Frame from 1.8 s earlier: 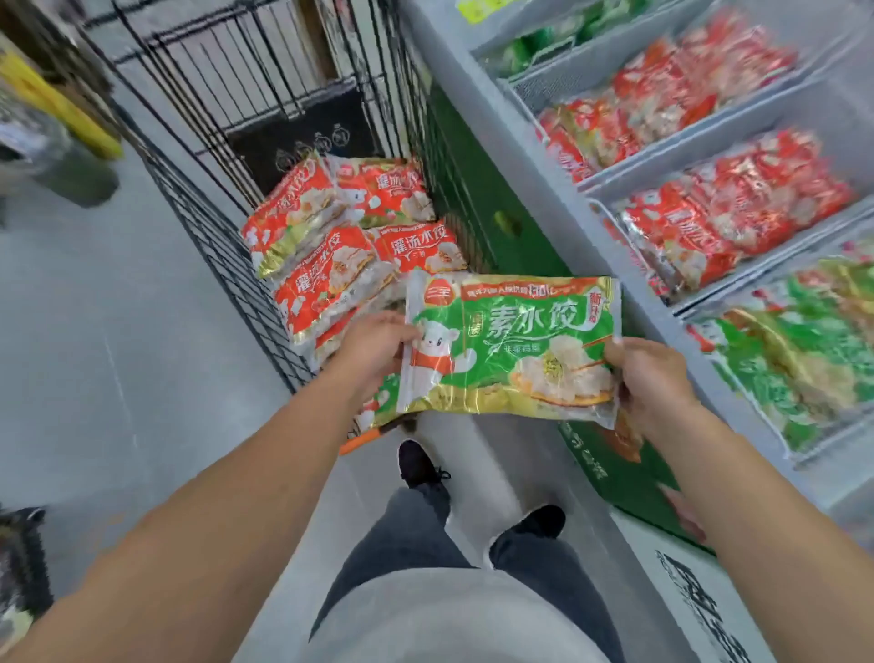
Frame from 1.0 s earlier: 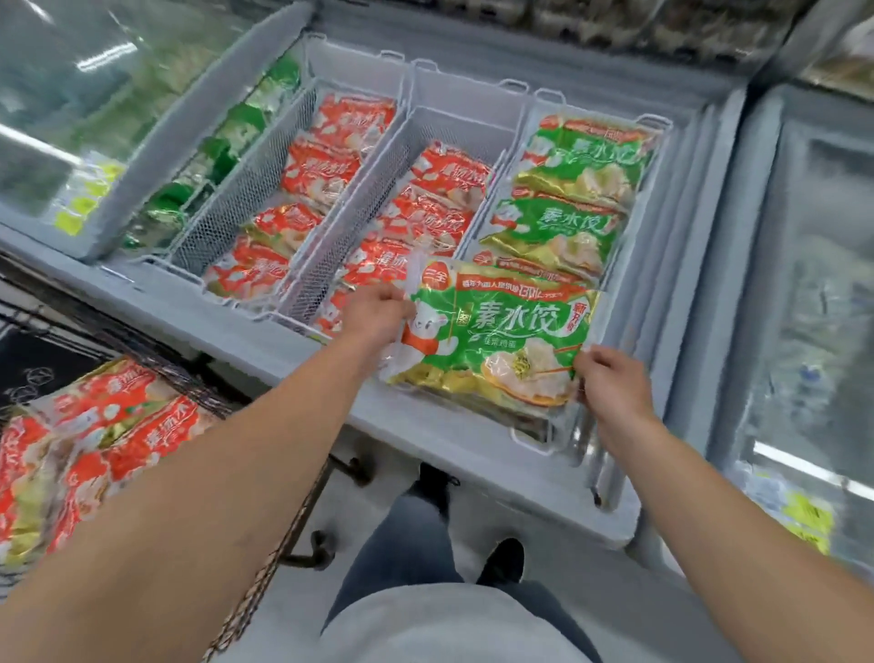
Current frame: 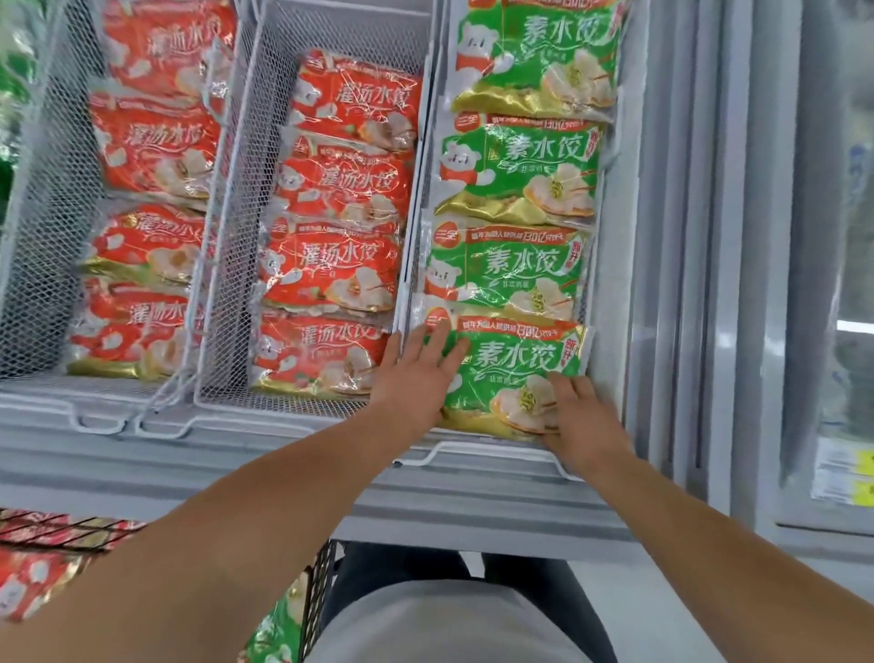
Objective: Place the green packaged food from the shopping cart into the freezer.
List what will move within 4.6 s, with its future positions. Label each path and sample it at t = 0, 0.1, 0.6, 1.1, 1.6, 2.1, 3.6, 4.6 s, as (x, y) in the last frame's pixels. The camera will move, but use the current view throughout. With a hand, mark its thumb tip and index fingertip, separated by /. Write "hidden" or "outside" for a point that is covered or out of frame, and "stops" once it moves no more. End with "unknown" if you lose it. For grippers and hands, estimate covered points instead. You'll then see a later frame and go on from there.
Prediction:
green dumpling bag: (503, 372) (504, 373) (508, 370) (488, 384) stops
green dumpling bag: (280, 626) (280, 626) (280, 626) (280, 626) (280, 626) (267, 624) (300, 555) (270, 595)
left hand: (417, 392)/(462, 328) (414, 390)/(463, 329) (445, 413)/(422, 345) outside/(251, 643) outside outside (268, 654)/(275, 646) outside
right hand: (540, 436)/(549, 373) (543, 436)/(549, 372) (565, 425)/(561, 389) (385, 584)/(362, 544) outside (258, 618)/(256, 596) (289, 531)/(282, 539) (311, 570)/(326, 577)

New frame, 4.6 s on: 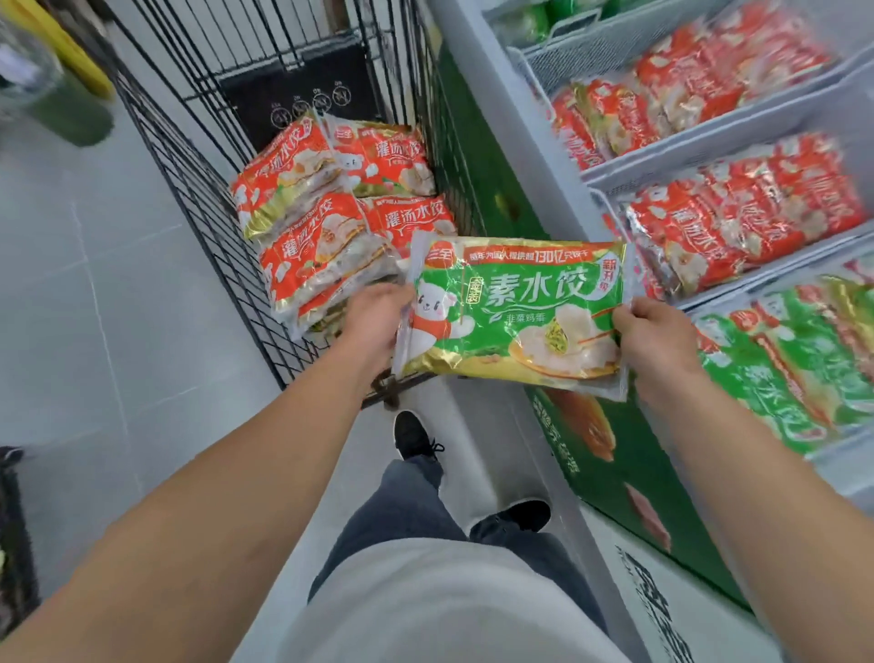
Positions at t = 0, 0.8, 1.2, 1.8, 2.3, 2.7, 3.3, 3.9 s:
green dumpling bag: (516, 309) (865, 386) (866, 352) (818, 362) (840, 360) (826, 352) (826, 352) hidden
black wire shopping cart: (314, 178) (314, 178) (314, 178) (314, 178) (314, 178) (314, 178) (314, 178) (369, 239)
left hand: (418, 299)/(421, 301) (830, 294)/(836, 307) (841, 277)/(824, 283) (786, 362)/(826, 308) (795, 333)/(806, 291) (735, 266)/(730, 238) (447, 331)/(435, 296) (382, 391)/(381, 401)
right hand: (613, 311)/(603, 327) outside outside (814, 410)/(869, 385) (830, 399)/(868, 384) (776, 352)/(794, 322) (537, 336)/(535, 297) (455, 369)/(441, 362)

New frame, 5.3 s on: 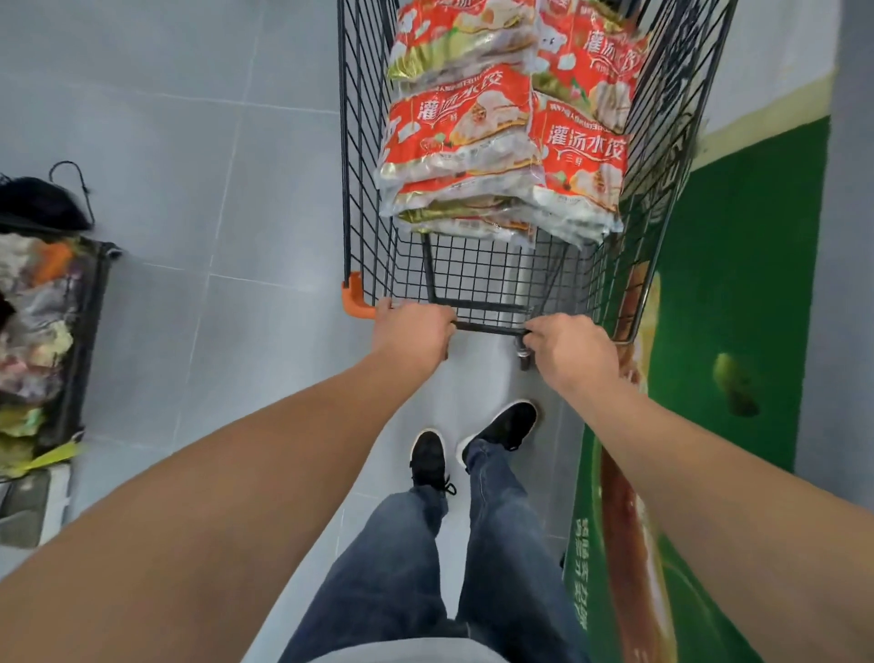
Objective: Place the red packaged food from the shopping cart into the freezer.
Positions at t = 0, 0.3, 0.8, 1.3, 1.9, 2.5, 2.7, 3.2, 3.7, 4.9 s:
black wire shopping cart: (512, 123) (513, 92) outside stops
red dumpling bag: (457, 123) (457, 123) (457, 123) (473, 114) (517, 146) (638, 131) (715, 175) outside outside (857, 535)
left hand: (441, 326)/(442, 328) (453, 277)/(453, 291) (464, 190)/(458, 182) (441, 60)/(424, 48) (431, 84)/(431, 97) (564, 21)/(561, 29) (664, 42)/(653, 55) outside outside outside
right hand: (539, 337)/(531, 335) (543, 288)/(540, 295) (550, 225)/(541, 227) (523, 21)/(528, 47) (578, 75)/(572, 57) (787, 85)/(789, 61) outside outside outside outside

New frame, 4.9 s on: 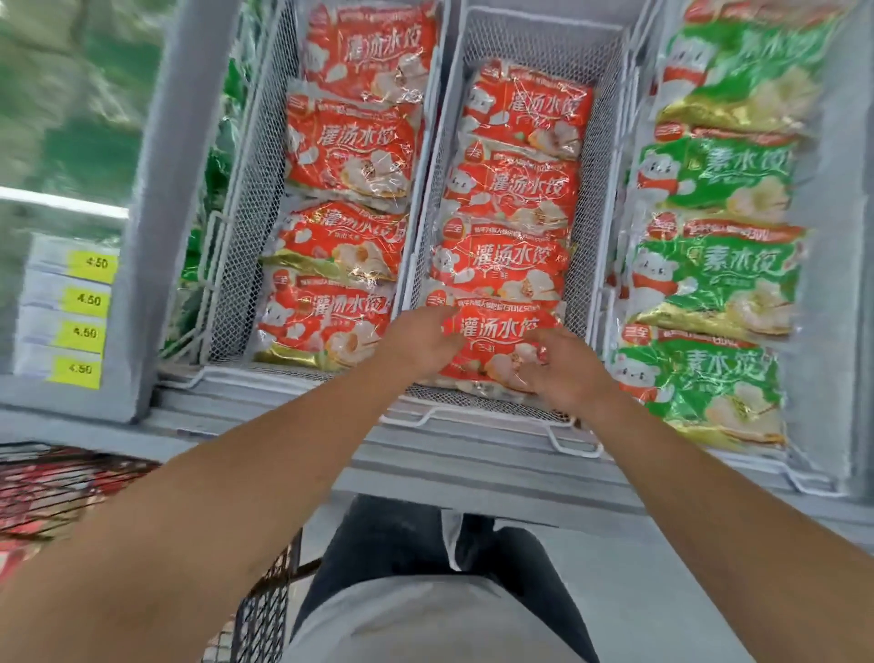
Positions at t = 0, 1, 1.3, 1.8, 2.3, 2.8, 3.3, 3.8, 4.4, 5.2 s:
red dumpling bag: outside outside outside outside outside (84, 619) (88, 629) outside outside (500, 395)
left hand: (461, 334)/(455, 310) outside outside outside outside outside outside outside outside (364, 358)/(375, 379)
right hand: (512, 363)/(520, 338) outside outside outside (34, 660)/(49, 622) (78, 594)/(76, 585) (99, 610)/(100, 599) outside outside (588, 423)/(600, 410)

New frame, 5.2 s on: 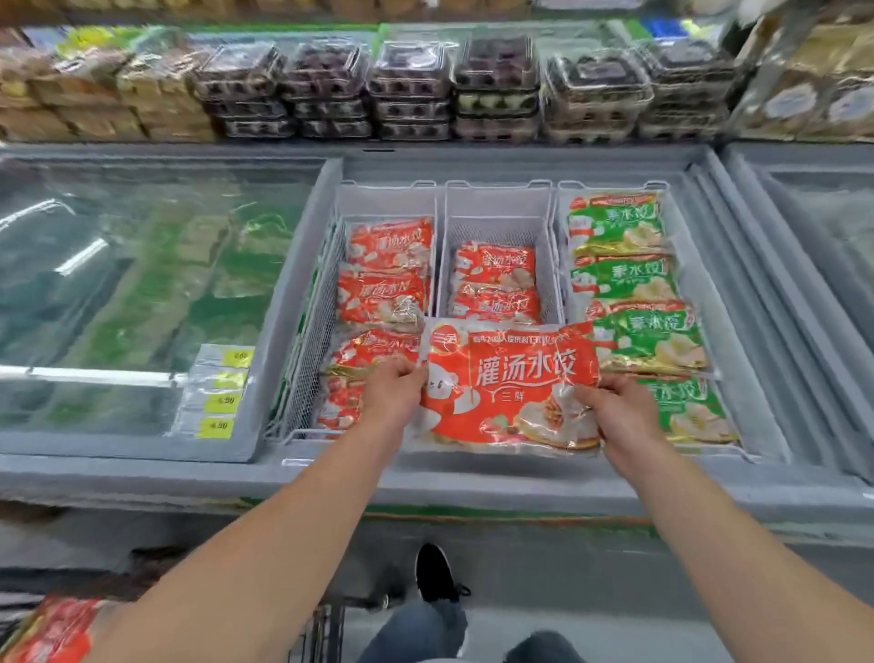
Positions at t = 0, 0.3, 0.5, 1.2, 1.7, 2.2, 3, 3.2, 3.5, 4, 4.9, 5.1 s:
red dumpling bag: (508, 387) (496, 390) (495, 372) (497, 329) (498, 330) (495, 333) (488, 346) stops
left hand: (422, 371)/(429, 384) (427, 381)/(434, 390) (436, 365)/(441, 371) (476, 370)/(464, 351) (478, 370)/(470, 339) (485, 375)/(475, 344) (398, 424)/(375, 398) (371, 500)/(343, 460) outside outside outside outside
right hand: (565, 392)/(572, 387) (551, 395)/(554, 392) (549, 370)/(551, 369) (519, 378)/(521, 354) (526, 379)/(521, 347) (523, 390)/(519, 360) (465, 437)/(470, 397) (449, 499)/(451, 442) outside/(366, 612) outside outside outside

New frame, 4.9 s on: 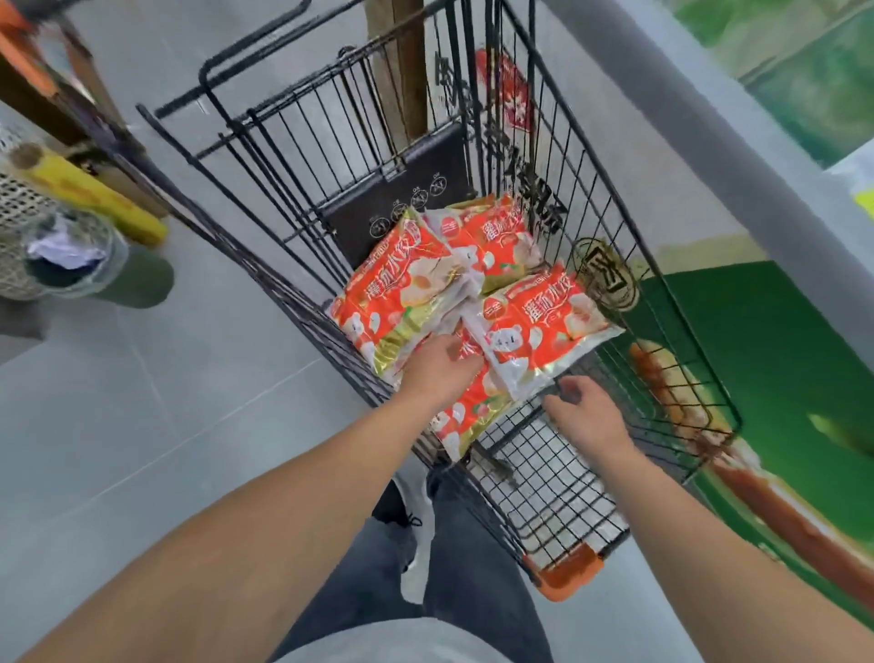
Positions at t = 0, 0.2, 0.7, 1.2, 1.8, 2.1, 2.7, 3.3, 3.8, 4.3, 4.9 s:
red dumpling bag: (539, 325) (539, 325) (537, 321) (508, 342) (540, 391) (579, 454) outside outside outside outside outside
left hand: (483, 353)/(462, 335) (488, 336)/(470, 333) (493, 345)/(487, 351) (434, 365)/(435, 367) (465, 346)/(466, 356) (490, 377)/(481, 398) outside outside outside outside outside
right hand: (541, 395)/(560, 379) (554, 366)/(571, 363) (558, 333)/(568, 325) (551, 320)/(555, 318) (628, 404)/(613, 421) (709, 526)/(674, 527) outside outside outside outside outside

